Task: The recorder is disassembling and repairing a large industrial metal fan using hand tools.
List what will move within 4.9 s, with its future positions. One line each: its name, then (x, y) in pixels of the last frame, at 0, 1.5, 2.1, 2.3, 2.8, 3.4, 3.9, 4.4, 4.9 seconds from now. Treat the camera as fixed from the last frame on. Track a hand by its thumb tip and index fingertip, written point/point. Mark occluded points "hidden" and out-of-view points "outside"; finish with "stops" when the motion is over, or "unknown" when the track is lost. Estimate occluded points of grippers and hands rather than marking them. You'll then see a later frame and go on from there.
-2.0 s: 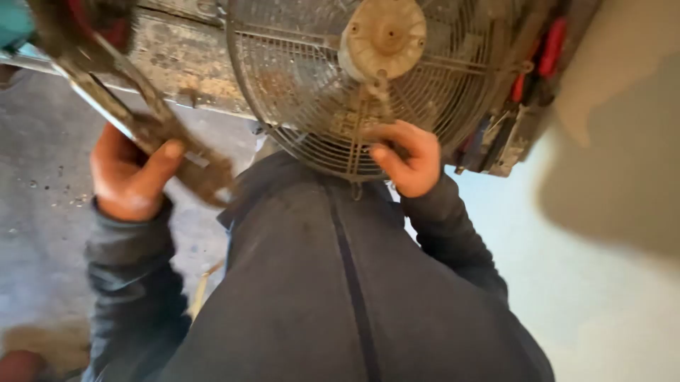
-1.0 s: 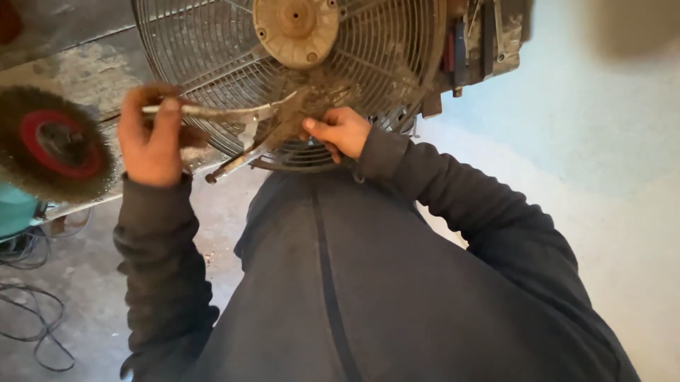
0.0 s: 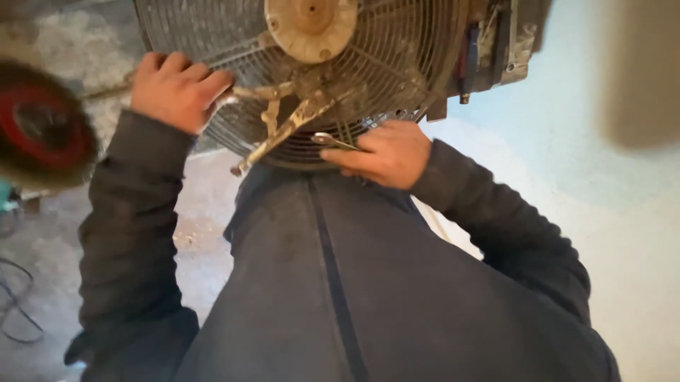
locking pliers: (276, 108) (257, 81) (250, 74) (249, 71) (250, 73) (255, 73) (242, 69) (203, 95) (201, 91)
small steel wrench: (342, 143) (220, 112) (216, 99) (212, 102) (211, 96) (213, 91) (209, 77) (205, 75) (196, 73)
right hand: (347, 170)/(338, 157) (241, 121)/(229, 114) (237, 113)/(220, 105) (236, 116)/(222, 106) (236, 114)/(222, 102) (237, 112)/(230, 102) (230, 101)/(221, 93) (230, 100)/(214, 90) (223, 97)/(210, 86)

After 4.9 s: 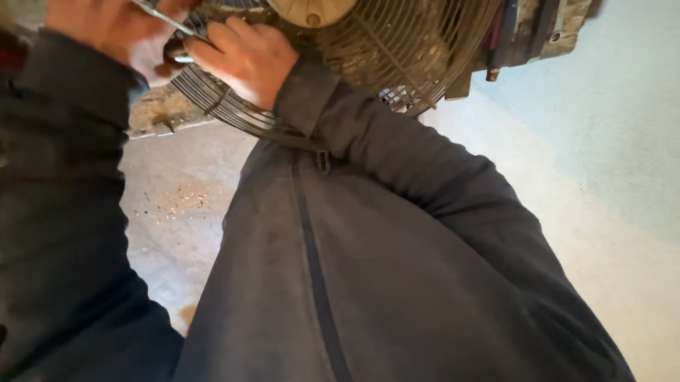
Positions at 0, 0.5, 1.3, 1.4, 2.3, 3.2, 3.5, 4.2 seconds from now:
wire fan guard with motor: (324, 32) (324, 32) (324, 32) (316, 29) (315, 42) (173, 236) (160, 137) (196, 146)
locking pliers: (189, 45) (222, 27) (249, 47) (255, 49) (271, 80) hidden hidden hidden
small steel wrench: (175, 23) (186, 30) (304, 121) (374, 132) (416, 147) (421, 135) hidden (298, 66)
left hand: (170, 51)/(180, 15) (161, 48)/(173, 24) (204, 67)/(195, 41) (229, 75)/(215, 32) (274, 95)/(255, 32) (221, 179)/(176, 125) (195, 166)/(133, 107) (250, 172)/(223, 102)
right hand: (210, 55)/(193, 41) (218, 65)/(199, 48) (311, 150)/(302, 137) (353, 155)/(355, 138) (395, 181)/(405, 165) (97, 316)/outside unknown

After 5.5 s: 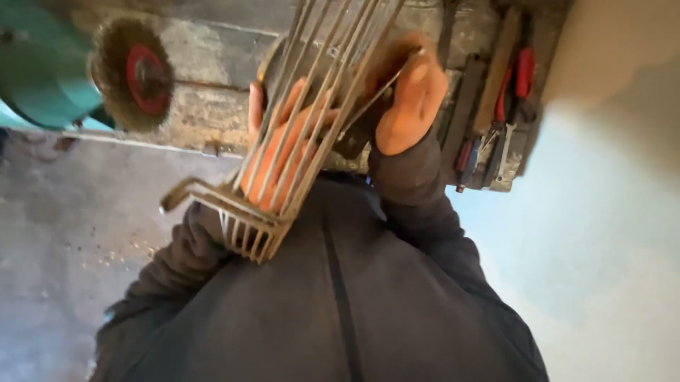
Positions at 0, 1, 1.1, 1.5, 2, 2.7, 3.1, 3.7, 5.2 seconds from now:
wire fan guard with motor: (308, 101) (312, 97) (293, 92) (316, 90) (297, 89) (307, 96) (312, 87) (315, 78) (318, 77)
small steel wrench: (380, 93) (358, 107) (355, 119) (345, 156) (341, 132) (401, 69) (388, 55) (347, 119) (419, 42)
left hand: (297, 132)/(320, 103) (325, 144)/(337, 112) (324, 133)/(336, 88) (330, 131)/(347, 100) (330, 110)/(347, 84) (323, 112)/(332, 79) (322, 106)/(331, 72) (324, 112)/(336, 74) (322, 106)/(336, 79)
right hand: (407, 75)/(388, 44) (399, 63)/(391, 68) (300, 221)/(309, 204) (312, 245)/(322, 218) (351, 159)/(337, 155) (455, 26)/(446, 11) (428, 4)/outside (345, 161)/(327, 162) (409, 43)/(413, 32)

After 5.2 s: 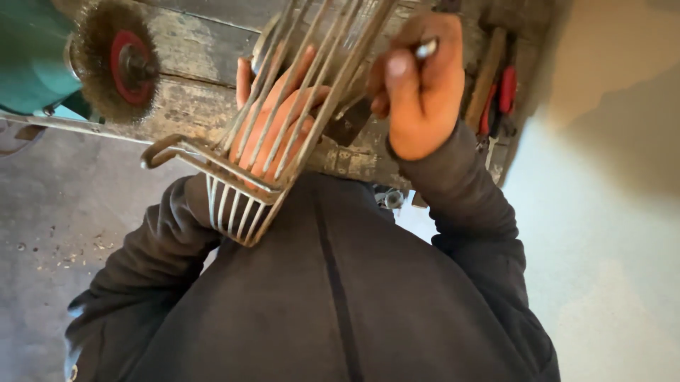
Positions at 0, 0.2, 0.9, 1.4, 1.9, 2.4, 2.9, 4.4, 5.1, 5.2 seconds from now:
wire fan guard with motor: (306, 85) (303, 87) (301, 99) (306, 94) (307, 92) (295, 92) (291, 91) (298, 93) (290, 93) (290, 94)
small steel wrench: (409, 58) (328, 145) (339, 186) (375, 74) (372, 71) (321, 157) (375, 125) (311, 174) (398, 64) (390, 72)
left hand: (309, 113)/(324, 88) (310, 117)/(321, 86) (311, 115)/(319, 86) (309, 109)/(321, 86) (312, 110)/(326, 83) (310, 106)/(323, 78) (301, 106)/(313, 79) (305, 118)/(319, 76) (307, 107)/(323, 70) (307, 111)/(320, 69)
right hand: (400, 59)/(404, 49) (309, 209)/(293, 204) (344, 215)/(333, 216) (418, 23)/(399, 17) (409, 29)/(399, 13) (306, 200)/(298, 196) (403, 168)/(393, 158) (309, 205)/(301, 198) (419, 59)/(417, 46) (414, 62)/(410, 49)

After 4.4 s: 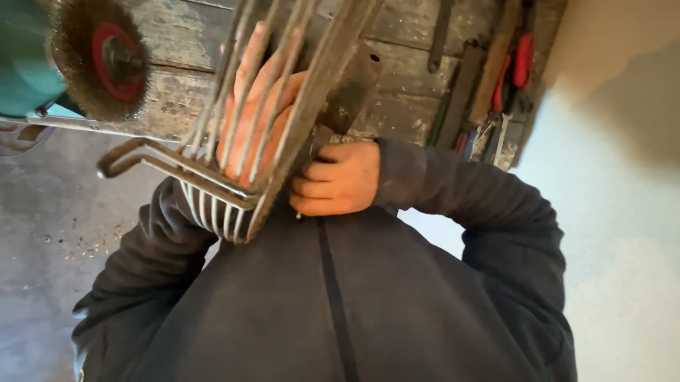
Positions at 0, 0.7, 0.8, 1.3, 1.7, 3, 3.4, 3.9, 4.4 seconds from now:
small steel wrench: (306, 170) (393, 46) (385, 56) (309, 149) (391, 68) (379, 51) (394, 69) (377, 130) (341, 158)
left hand: (294, 111)/(306, 65) (297, 98)/(311, 58) (297, 102)/(308, 56) (294, 96)/(307, 58) (302, 101)/(312, 69) (300, 96)/(310, 64) (298, 93)/(307, 62) (297, 90)/(305, 56) (302, 97)/(310, 59)
right hand: (305, 202)/(296, 195) (416, 39)/(413, 24) (410, 43)/(406, 28) (289, 200)/(282, 182) (407, 60)/(403, 48) (398, 39)/(404, 17) (372, 71)/(382, 52) (340, 128)/(342, 117) (315, 109)/(324, 87)

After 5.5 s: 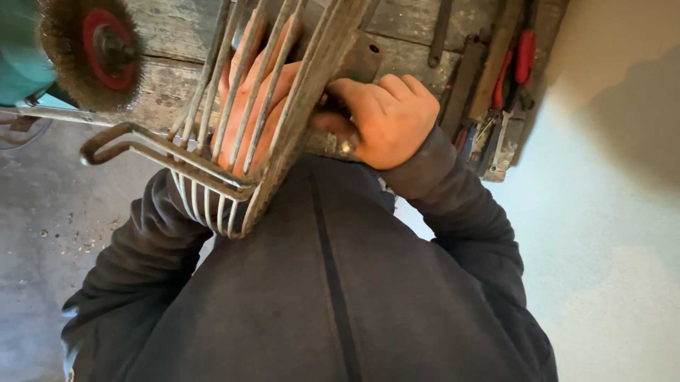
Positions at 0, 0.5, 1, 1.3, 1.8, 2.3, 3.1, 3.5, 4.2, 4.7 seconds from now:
wire fan guard with motor: (280, 80) (279, 82) (279, 83) (282, 85) (298, 65) (338, 89) (393, 111) (422, 123) (341, 184) (296, 164)
locking pliers: hidden hidden hidden hidden hidden (269, 122) (269, 98) (200, 140) (200, 113) (169, 119)
small steel wrench: (348, 143) (356, 156) (368, 152) (464, 68) hidden hidden hidden hidden (373, 305) (352, 272)
left hand: (295, 100)/(309, 61) (296, 97)/(307, 56) (301, 99)/(307, 62) (305, 103)/(309, 68) (313, 92)/(326, 66) (280, 161)/(272, 110) (252, 143)/(251, 101) (216, 185)/(227, 142) (213, 151)/(216, 127) (186, 140)/(174, 124)
right hand: (316, 116)/(333, 85) (332, 115)/(326, 100) (333, 117)/(335, 102) (490, 44)/(458, 46) unknown

